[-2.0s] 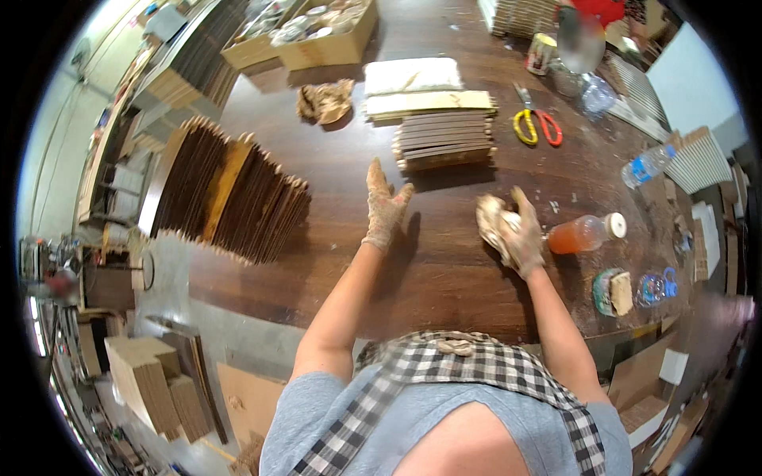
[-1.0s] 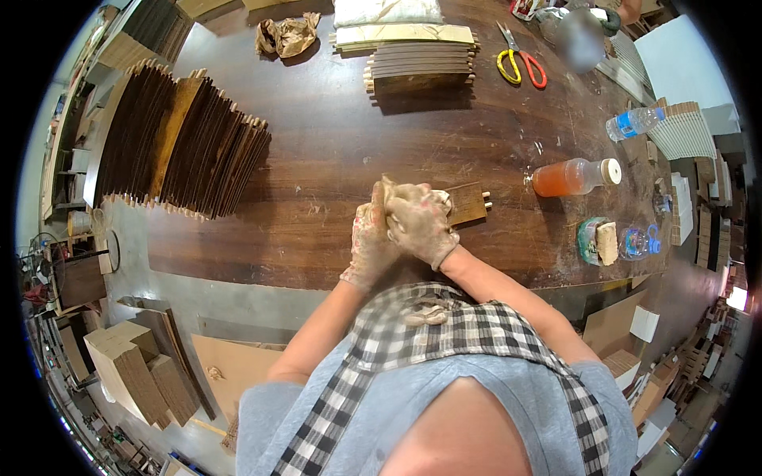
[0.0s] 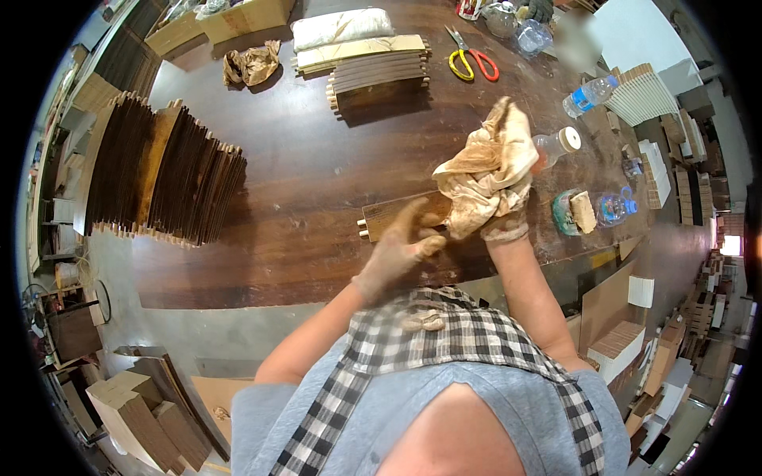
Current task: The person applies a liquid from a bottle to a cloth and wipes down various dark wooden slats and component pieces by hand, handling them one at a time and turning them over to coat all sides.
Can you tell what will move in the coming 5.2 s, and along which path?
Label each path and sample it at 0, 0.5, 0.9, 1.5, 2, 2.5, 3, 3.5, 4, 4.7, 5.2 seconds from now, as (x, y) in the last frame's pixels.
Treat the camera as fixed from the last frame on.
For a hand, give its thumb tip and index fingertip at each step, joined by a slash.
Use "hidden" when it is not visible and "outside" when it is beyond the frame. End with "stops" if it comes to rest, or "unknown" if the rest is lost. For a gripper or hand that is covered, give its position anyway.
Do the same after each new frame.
stained white cloth: (486, 170) (447, 218) (490, 223) (558, 210) (555, 183) (524, 184) (527, 194) (409, 203) (394, 203) (445, 188) (446, 191)
bottle of orange liquid: (549, 149) (549, 149) (549, 149) (549, 149) (520, 154) (508, 128) stops
left hand: (438, 237)/(428, 205) (430, 215)/(432, 206) (472, 213)/(467, 208) (517, 177)/(506, 141) (487, 173)/(497, 137) (478, 137)/(498, 121) (502, 159)/(488, 122) (419, 245)/(423, 232) (428, 245)/(433, 235) (424, 241)/(430, 232) (420, 241)/(425, 233)
right hand: (520, 154)/(492, 138) (441, 227)/(443, 204) (486, 216)/(495, 183) (557, 197)/(563, 183) (561, 164)/(561, 157) (547, 169)/(535, 157) (546, 169)/(533, 157) (408, 208)/(400, 200) (392, 207)/(393, 201) (436, 191)/(435, 185) (435, 195)/(434, 190)

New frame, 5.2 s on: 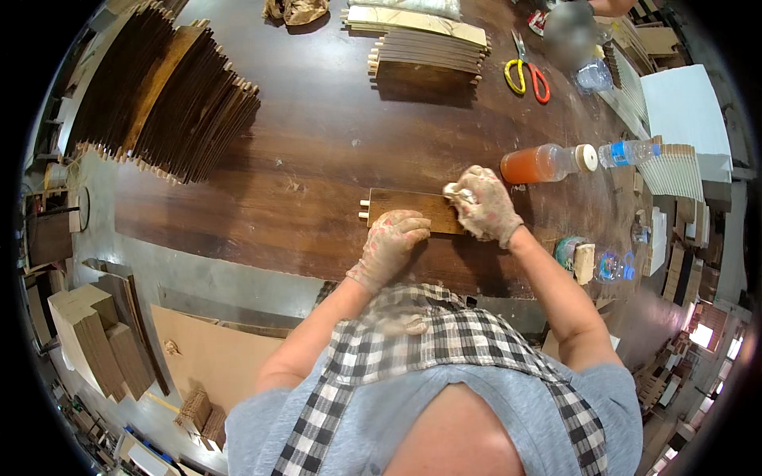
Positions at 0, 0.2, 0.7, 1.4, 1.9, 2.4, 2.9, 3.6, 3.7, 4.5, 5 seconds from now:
dark wooden slat with dowels: (418, 209) (413, 208) (419, 209) (416, 208) (418, 211) (419, 208) (427, 212) (421, 214) (421, 213) (440, 205) (435, 208)
stained white cloth: (460, 195) (422, 194) (466, 197) (440, 199) (471, 242) (503, 241) (493, 204) (427, 210) (423, 221) (436, 243) (473, 192)
left hand: (418, 239)/(426, 232) (417, 239)/(425, 233) (419, 240)/(427, 236) (412, 230)/(423, 229) (390, 229)/(409, 179) (393, 242)/(384, 184) (394, 238)/(383, 177) (389, 237)/(387, 180) (389, 237)/(391, 184) (424, 222)/(433, 188) (421, 226)/(431, 190)
right hand: (448, 196)/(448, 190) (423, 199)/(424, 191) (457, 198)/(455, 194) (445, 199)/(443, 192) (472, 228)/(478, 223) (501, 226)/(504, 223) (488, 194)/(494, 185) (436, 221)/(439, 211) (420, 229)/(421, 222) (431, 239)/(438, 227) (458, 196)/(468, 189)

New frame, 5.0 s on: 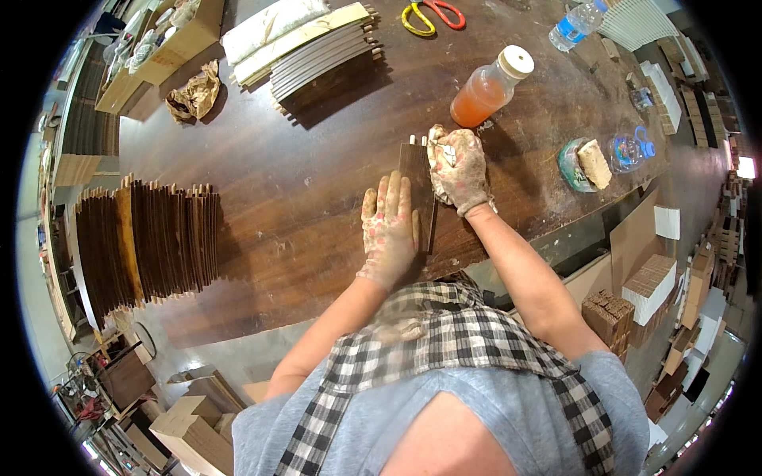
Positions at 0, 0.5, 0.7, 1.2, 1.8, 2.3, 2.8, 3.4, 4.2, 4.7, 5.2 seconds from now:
dark wooden slat with dowels: (416, 194) (413, 192) (415, 192) (416, 187) (433, 224) (434, 220) (420, 213) (421, 207) (422, 207) (428, 205) (415, 210)
stained white cloth: (444, 157) (435, 206) (437, 185) (481, 227) (485, 165) (465, 178) (517, 218) (598, 198) (512, 187) (504, 212) (534, 245)
tan sponge block: (594, 164) (594, 164) (594, 164) (594, 164) (594, 164) (594, 164) (594, 164) (597, 157) (470, 161) (469, 181) (498, 217)
left hand: (413, 216)/(402, 180) (410, 212)/(397, 178) (411, 212)/(398, 178) (423, 215)/(399, 174) (426, 258)/(411, 213) (415, 258)/(406, 209) (394, 246)/(403, 201) (402, 237)/(411, 220) (405, 240)/(413, 225) (404, 238)/(412, 224) (404, 253)/(415, 238)
right hand: (432, 169)/(438, 156) (426, 202)/(430, 186) (428, 192)/(430, 180) (466, 229)/(473, 219) (475, 156)/(480, 149) (455, 176)/(458, 170) (521, 193)/(519, 191) (594, 169)/(604, 152) (488, 164)/(484, 154) (489, 198)/(484, 174) (512, 230)/(508, 206)

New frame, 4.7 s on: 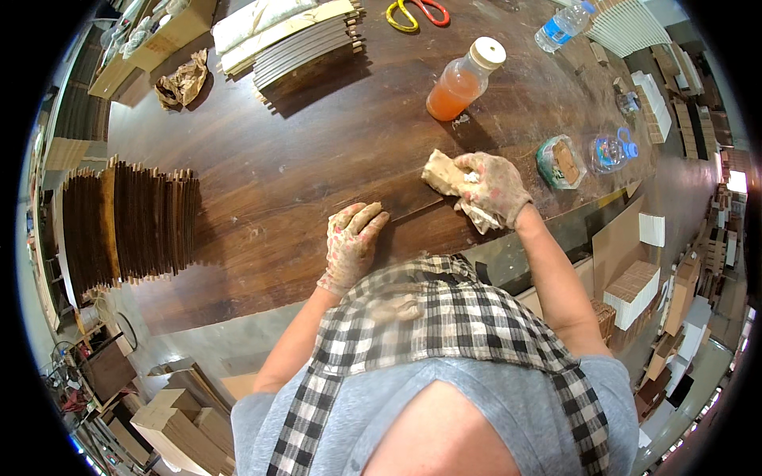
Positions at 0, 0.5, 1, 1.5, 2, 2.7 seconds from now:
stained white cloth: (479, 207) (508, 241) (402, 206) (476, 178) (403, 214) (552, 216)
tan sponge block: (444, 174) (472, 211) (342, 202) (421, 165) (347, 222) (542, 154)
left hand: (376, 228)/(385, 215) (376, 243)/(388, 229) (387, 249)/(397, 231) (396, 239)/(396, 218) (397, 241)/(399, 220) (354, 235)/(343, 206)
right hand: (464, 192)/(461, 168) (486, 224)/(484, 201) (362, 193)/(362, 182) (439, 168)/(438, 152) (369, 216)/(369, 199) (550, 169)/(548, 153)

